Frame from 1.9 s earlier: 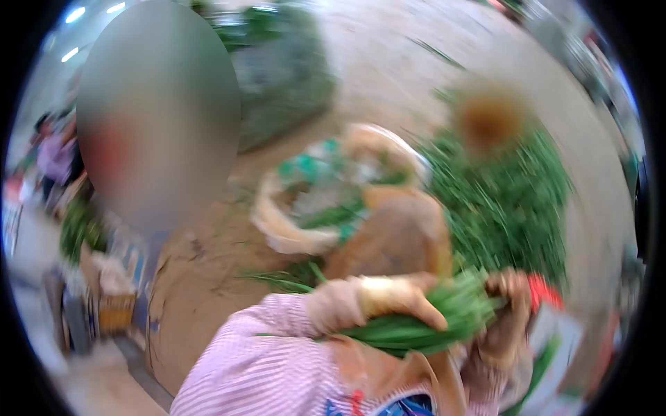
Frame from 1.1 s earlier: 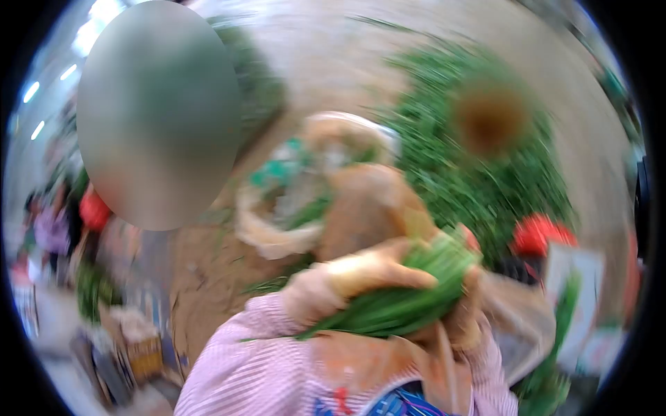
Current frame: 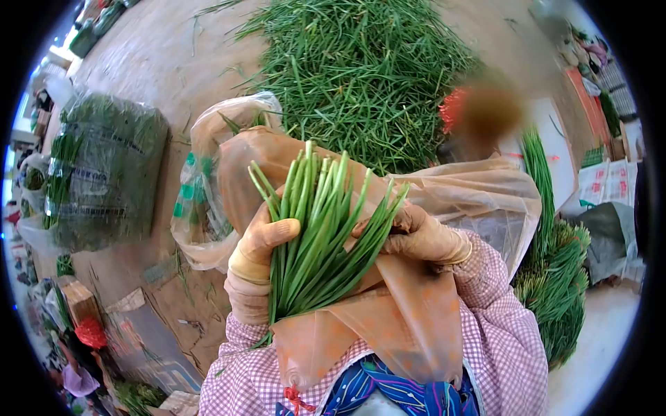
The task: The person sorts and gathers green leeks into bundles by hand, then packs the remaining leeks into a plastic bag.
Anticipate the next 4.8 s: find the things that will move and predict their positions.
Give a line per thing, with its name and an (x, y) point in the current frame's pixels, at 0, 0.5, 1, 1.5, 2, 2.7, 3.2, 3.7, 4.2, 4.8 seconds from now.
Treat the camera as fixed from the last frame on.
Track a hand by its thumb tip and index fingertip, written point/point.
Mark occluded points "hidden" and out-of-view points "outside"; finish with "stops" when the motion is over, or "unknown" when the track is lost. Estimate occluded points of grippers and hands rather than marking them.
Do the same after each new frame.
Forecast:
bunch of green leeks: (317, 239) (321, 232) (294, 258) (292, 267) (428, 135) (426, 117) (414, 127) (407, 129) (411, 137) (411, 135)
left hand: (292, 226)/(310, 181) (298, 219)/(312, 178) (336, 239)/(346, 201) (327, 234)/(355, 210) (351, 232)/(367, 200) (229, 48)/(246, 29) (309, 115)/(322, 122) (393, 184)/(382, 191) (232, 129)/(259, 132) (302, 131)/(314, 140)
right hand: (373, 251)/(355, 234) (408, 183)/(372, 167) (341, 177)/(317, 144) (271, 219)/(269, 143) (507, 1)/outside (504, 18)/outside (502, 48)/(488, 32) (494, 56)/(485, 44) (491, 64)/(481, 56) (486, 67)/(477, 58)

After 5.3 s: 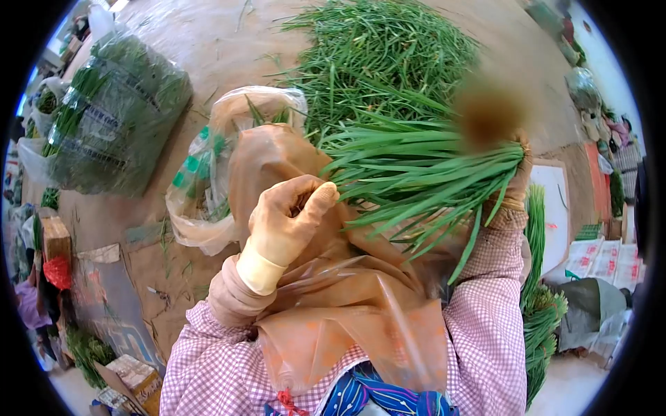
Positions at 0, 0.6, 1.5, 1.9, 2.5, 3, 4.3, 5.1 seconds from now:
bunch of green leeks: (427, 172) (408, 172) (412, 164) (435, 169) (365, 243) (347, 202) (565, 310) (529, 238)
left hand: (328, 192)/(330, 197) (409, 241)/(390, 231) (415, 209)/(395, 216) (397, 190)/(392, 214) (404, 234)/(442, 145) (367, 163)/(368, 125) (508, 205)/(503, 191) (523, 201)/(519, 194)
right hand: (519, 130)/(512, 121) (517, 127)/(512, 137) (504, 125)/(507, 116) (520, 128)/(520, 114) (383, 120)/(370, 61) (335, 146)/(356, 62) (571, 308)/(569, 292) (538, 244)/(553, 226)

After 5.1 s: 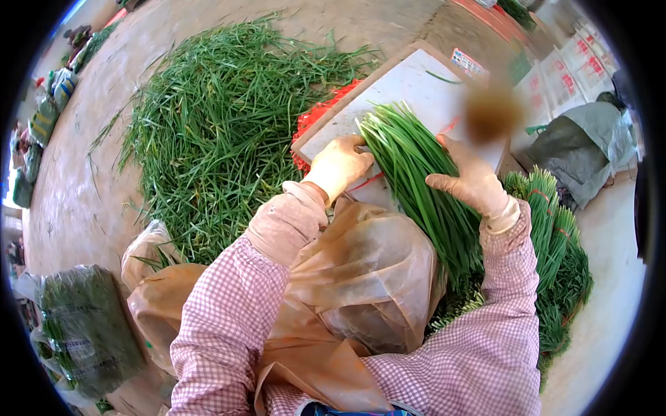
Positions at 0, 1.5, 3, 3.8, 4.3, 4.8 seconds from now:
bunch of green leeks: (421, 182) (409, 158) (382, 147) stops
smaller bunch of green leeks: hidden hidden (181, 264) (167, 306) (189, 275) (192, 285)
open plastic bag with green print: (154, 327) (154, 327) (154, 327) (167, 298) (159, 309) (159, 309)
left hand: (369, 155)/(365, 145) (376, 86)/(370, 86) (179, 274)/(158, 268) (151, 307)/(148, 303) (195, 289)/(183, 282) (152, 290)/(154, 287)
right hand: (431, 187)/(442, 140) (401, 198)/(428, 130) (217, 298)/(219, 294) (190, 281)/(190, 270) (165, 285)/(168, 280) (174, 299)/(174, 293)

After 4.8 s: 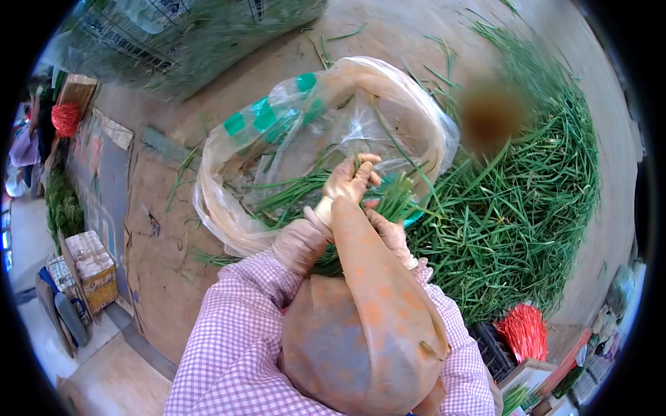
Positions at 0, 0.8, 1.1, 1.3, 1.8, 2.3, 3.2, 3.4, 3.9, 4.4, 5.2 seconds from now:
smaller bunch of green leeks: (380, 210) (391, 226) (434, 236) (477, 232) (587, 298) (577, 370) (559, 363) (528, 397) (549, 375) outside (379, 291)
left hand: (373, 163)/(374, 158) (336, 185)/(318, 151) (307, 182)/(299, 170) (301, 146)/(300, 142) (601, 239)/(593, 221) (569, 372)/(562, 360) (519, 345)/(512, 333) (562, 336)/(548, 319) (584, 382)/(585, 336) unknown
right hand: (367, 208)/(372, 199) (385, 221)/(383, 215) (454, 224)/(453, 220) (522, 236)/(516, 238) (612, 275)/(615, 258) unknown

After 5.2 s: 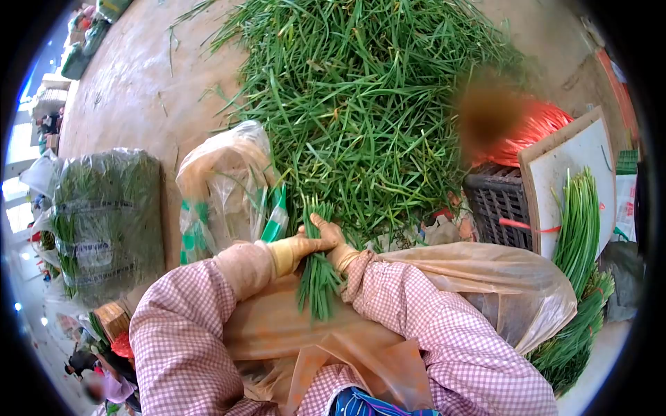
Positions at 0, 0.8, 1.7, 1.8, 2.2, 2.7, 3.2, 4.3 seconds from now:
smaller bunch of green leeks: (317, 260) (237, 160) (221, 144) (224, 144) (178, 124) (215, 310) (227, 330) (216, 322)
pile of loose leek scraps: (354, 104) (351, 52) (329, 39) (337, 44) (348, 50) stops
left hand: (327, 237)/(332, 251) (241, 190)/(260, 170) (228, 158)/(240, 147) (232, 165)/(247, 151) (192, 150)/(205, 145) (224, 357)/(229, 330) (232, 363)/(228, 333) (224, 366)/(243, 341)
right hand: (313, 214)/(308, 225) (362, 138)/(360, 131) (304, 195)/(291, 193) (318, 155)/(306, 153) (258, 130)/(252, 110) (263, 114)/(263, 125) (247, 290)/(238, 277) (271, 293)/(260, 249)

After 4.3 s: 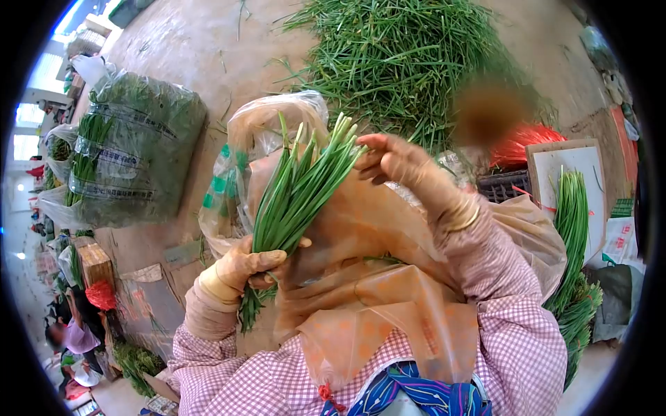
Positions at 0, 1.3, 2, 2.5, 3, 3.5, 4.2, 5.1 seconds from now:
smaller bunch of green leeks: (289, 208) (383, 229) (360, 241) (380, 214) (387, 204) (381, 208) (379, 212) (374, 216)
left hand: (283, 257)/(302, 242) (425, 157)/(429, 191) (399, 191)/(419, 144) (429, 179)/(438, 159) (425, 181)/(436, 167) (417, 187)/(422, 179) (422, 189)/(437, 173) (419, 145)/(430, 156)
right hand: (383, 158)/(362, 143) (427, 133)/(403, 134) (388, 223)/(375, 212) (493, 71)/(479, 68) (454, 129)/(449, 120) (419, 151)/(423, 150) (505, 92)/(499, 84) (439, 83)/(397, 87)

